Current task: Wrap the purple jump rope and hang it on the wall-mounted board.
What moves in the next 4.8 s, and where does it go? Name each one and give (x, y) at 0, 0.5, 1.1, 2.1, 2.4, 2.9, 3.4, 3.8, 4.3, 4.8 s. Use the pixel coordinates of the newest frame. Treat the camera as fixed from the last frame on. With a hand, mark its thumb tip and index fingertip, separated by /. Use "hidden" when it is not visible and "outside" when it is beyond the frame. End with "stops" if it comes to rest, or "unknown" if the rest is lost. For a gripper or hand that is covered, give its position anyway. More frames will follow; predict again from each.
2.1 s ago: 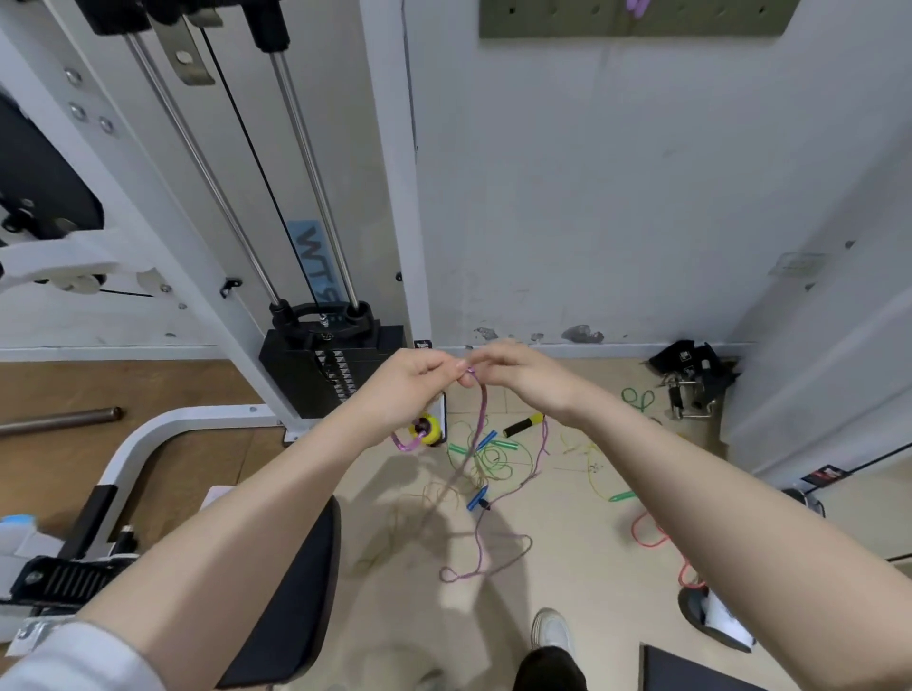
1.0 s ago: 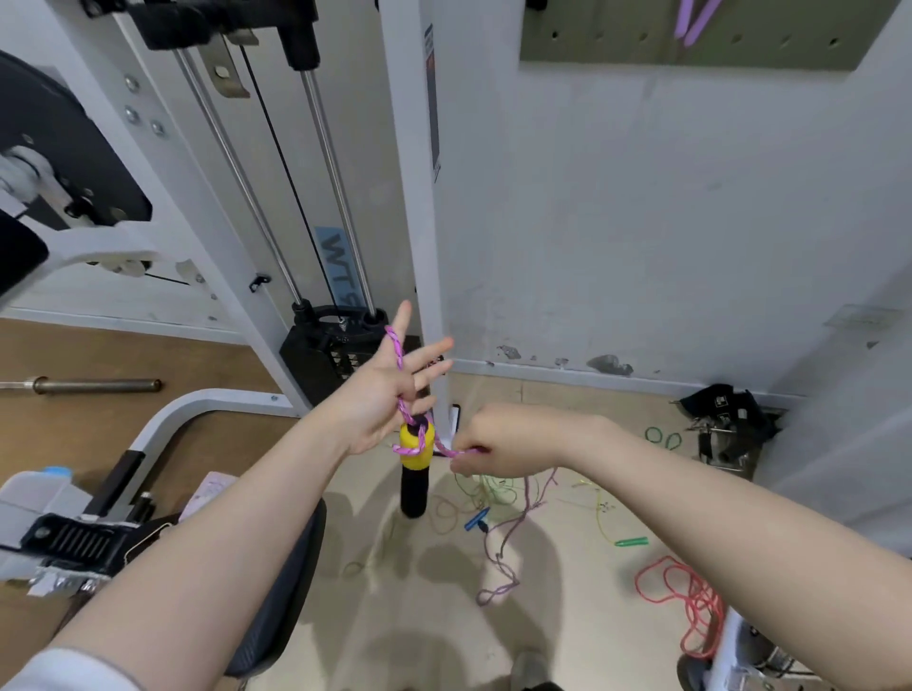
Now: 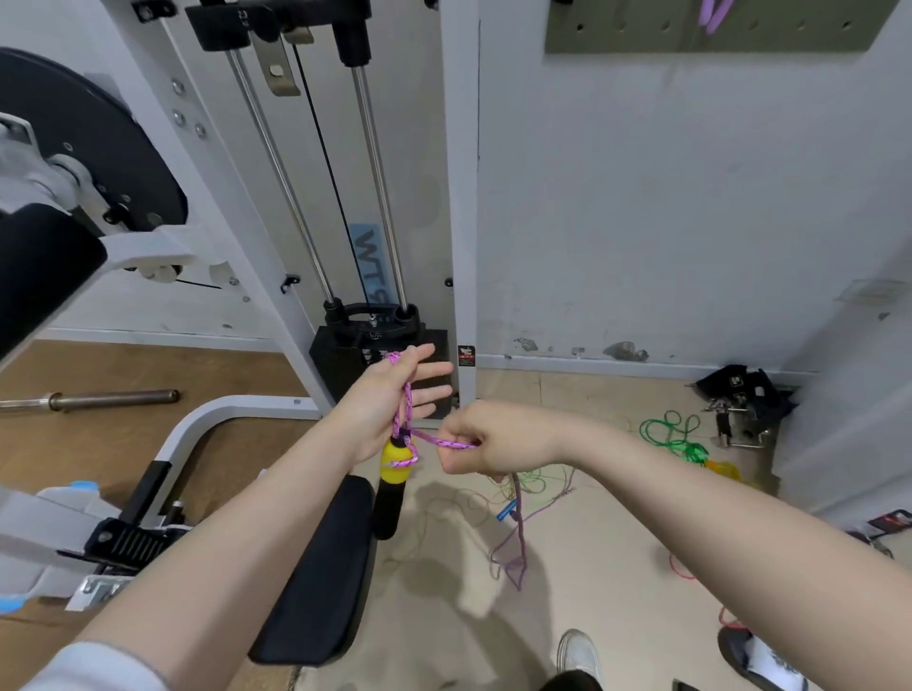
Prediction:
purple jump rope with yellow-black handles: (416, 435) (452, 378) (495, 402) (432, 405) (413, 394) (431, 388) (440, 422) (426, 365) (444, 403) (399, 346)
left hand: (415, 348)/(439, 349) (444, 288)/(535, 331) (514, 311)/(568, 396) (379, 293)/(499, 352) (377, 306)/(422, 336) (378, 283)/(500, 343) (463, 341)/(493, 420) (350, 275)/(473, 305) (453, 331)/(491, 416) (322, 258)/(432, 289)
right hand: (446, 458)/(466, 467) (472, 351)/(472, 372) (506, 343)/(516, 346) (471, 385)/(480, 414) (440, 438)/(466, 447) (470, 353)/(477, 374) (464, 417)/(483, 420) (474, 373)/(474, 395) (480, 368)/(477, 376) (467, 418)/(459, 432)

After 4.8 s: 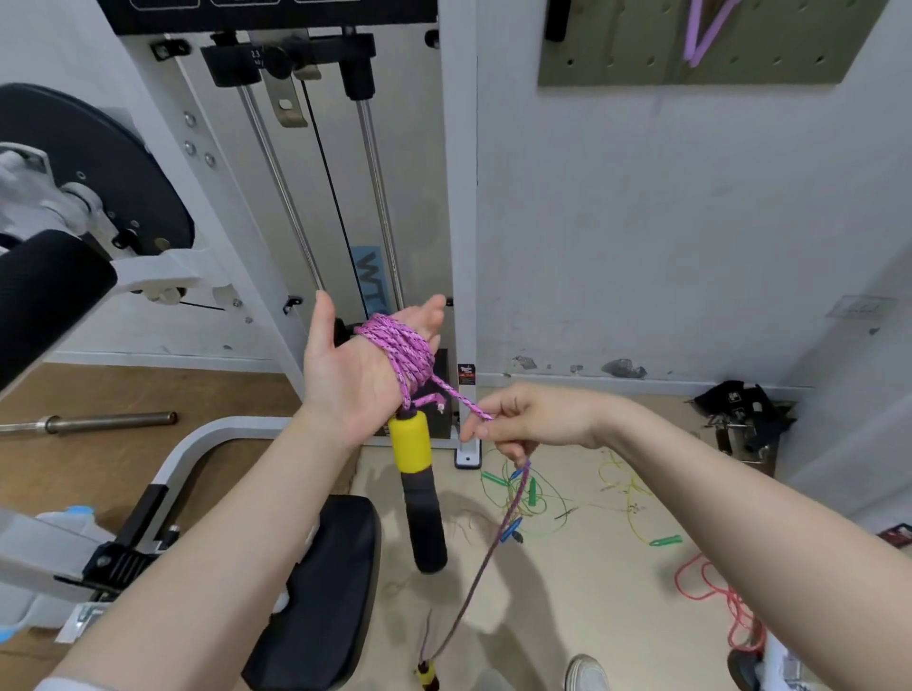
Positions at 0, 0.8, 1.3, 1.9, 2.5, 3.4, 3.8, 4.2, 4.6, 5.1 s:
purple jump rope with yellow-black handles: (406, 363) (452, 384) (460, 439) (419, 361) (458, 425) (466, 426) (479, 429) (477, 421) (506, 414) (439, 378)
left hand: (334, 279)/(436, 308) (397, 283)/(510, 329) (492, 352)/(520, 429) (373, 300)/(449, 308) (448, 330)/(491, 472) (470, 382)/(433, 421) (492, 410)/(443, 447) (520, 451)/(479, 473) (506, 404)/(515, 379) (422, 343)/(443, 347)
right hand: (472, 433)/(465, 447) (484, 390)/(484, 412) (466, 425)/(495, 438) (474, 412)/(484, 428) (472, 374)/(497, 386) (477, 381)/(480, 375) (466, 472)/(431, 427) (478, 439)/(479, 428) (516, 385)/(510, 391) (518, 450)/(519, 433)

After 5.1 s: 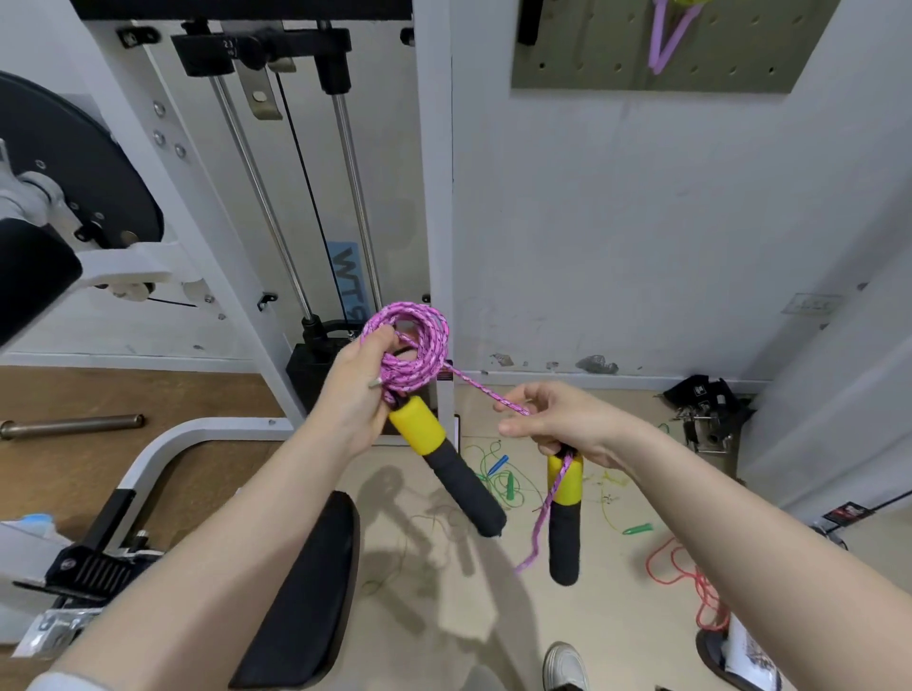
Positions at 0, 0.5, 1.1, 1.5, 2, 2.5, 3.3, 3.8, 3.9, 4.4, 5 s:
purple jump rope with yellow-black handles: (416, 363) (405, 381) (413, 402) (412, 403) (404, 379) (421, 388) (438, 448) (448, 439) (455, 430) (525, 381) (576, 310)
left hand: (399, 329)/(420, 332) (392, 352)/(416, 353) (405, 375)/(406, 402) (403, 384)/(424, 384) (390, 352)/(416, 333) (418, 367)/(445, 350) (428, 419)/(448, 412) (438, 426)/(442, 426) (449, 420)/(457, 421) (517, 358)/(526, 368) (577, 297)/(581, 294)
right hand: (493, 432)/(494, 417) (527, 472)/(528, 448) (511, 316)/(525, 304) (474, 339)/(496, 307) (424, 383)/(433, 349) (431, 390)/(443, 355) (477, 427)/(424, 410) (402, 464)/(410, 420) (416, 450)/(425, 420) (519, 352)/(507, 370) (578, 303)/(577, 293)

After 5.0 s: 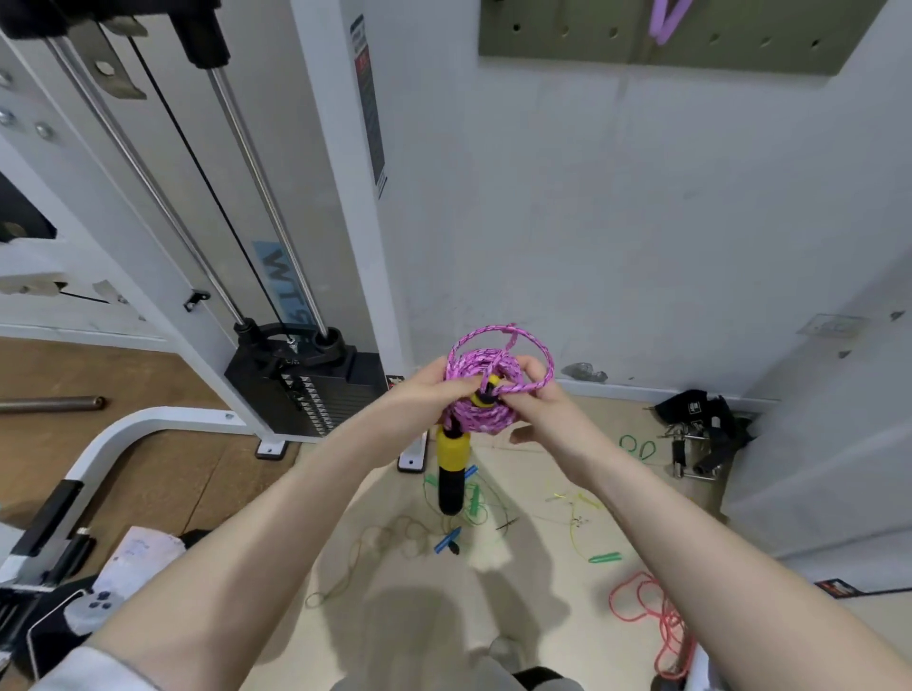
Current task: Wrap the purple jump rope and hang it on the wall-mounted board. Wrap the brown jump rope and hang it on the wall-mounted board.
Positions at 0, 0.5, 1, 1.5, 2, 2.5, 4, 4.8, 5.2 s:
purple jump rope with yellow-black handles: (484, 392) (531, 383) (547, 383) (562, 350) (558, 253) (554, 168) outside (571, 46) (571, 46)
left hand: (487, 375)/(498, 367) (512, 365)/(509, 369) (539, 350)/(543, 345) (542, 317)/(543, 320) (538, 225)/(534, 210) (555, 158)/(561, 164) outside (541, 107)/(545, 95) (517, 308)/(520, 308)
right hand: (487, 384)/(487, 370) (536, 400)/(520, 378) (538, 425)/(532, 319) (570, 382)/(538, 345) (557, 235)/(559, 219) (558, 159)/(579, 130) outside (585, 109)/(572, 112) (575, 344)/(570, 353)

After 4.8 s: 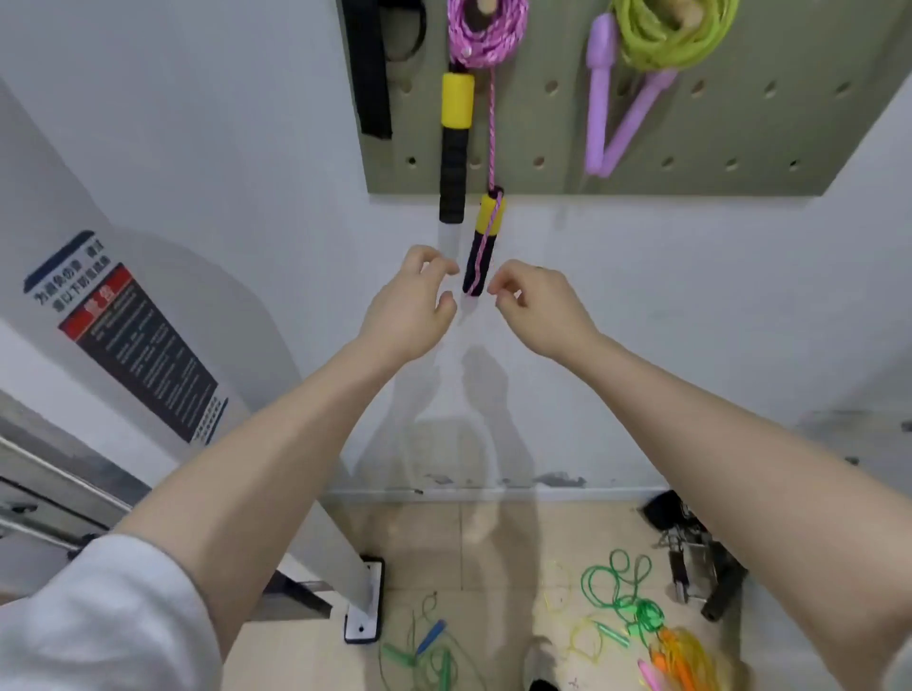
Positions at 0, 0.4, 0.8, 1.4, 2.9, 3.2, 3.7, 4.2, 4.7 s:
brown jump rope with blue handles: (429, 638) (429, 638) (429, 638) outside (482, 536) (531, 459) (517, 582) (521, 632) (538, 596)
left hand: (445, 290)/(453, 266) (450, 532)/(456, 522) (449, 643)/(452, 634) outside (397, 519)/(373, 572) (410, 557)/(434, 546) (522, 645)/(548, 673) (541, 636)/outside (349, 670)/(375, 673)
right hand: (509, 289)/(492, 288) (536, 586)/(531, 594) outside outside (534, 600)/(540, 631) (549, 504)/(544, 526) (629, 486)/(627, 474) (577, 644)/(572, 666) (717, 595)/(738, 605)

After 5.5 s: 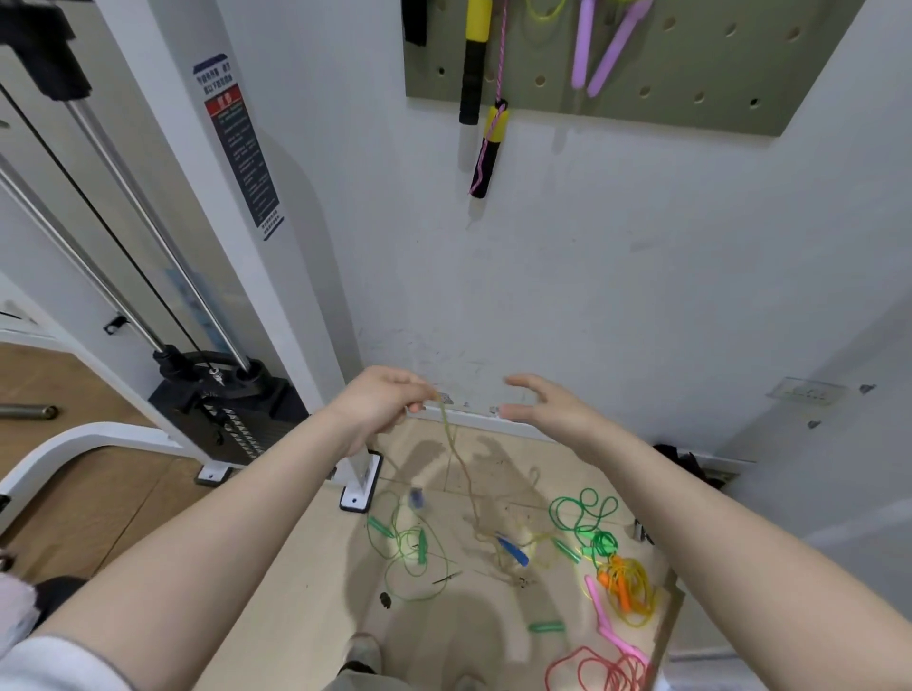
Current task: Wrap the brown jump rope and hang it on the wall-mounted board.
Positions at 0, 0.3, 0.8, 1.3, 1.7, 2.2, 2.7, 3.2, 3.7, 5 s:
brown jump rope with blue handles: (467, 477) (474, 435) (439, 327) (333, 445) (272, 410) (196, 422) (197, 428) (218, 407) (181, 430) (158, 456)
left hand: (431, 391)/(433, 398) (464, 395)/(457, 407) (385, 399)/(389, 427) (308, 361)/(323, 315) (275, 372)/(312, 434) (171, 324)/(221, 336) (230, 362)/(239, 440) (232, 339)/(267, 333) (160, 349)/(229, 420) (176, 393)/(261, 425)
right hand: (499, 408)/(505, 377) (469, 392)/(480, 395) (495, 282)/(502, 299) (351, 457)/(368, 483) (273, 393)/(271, 393) (230, 479)/(241, 484) (221, 385)/(222, 392) (225, 469)/(245, 467) (277, 387)/(264, 401) (180, 414)/(169, 429)

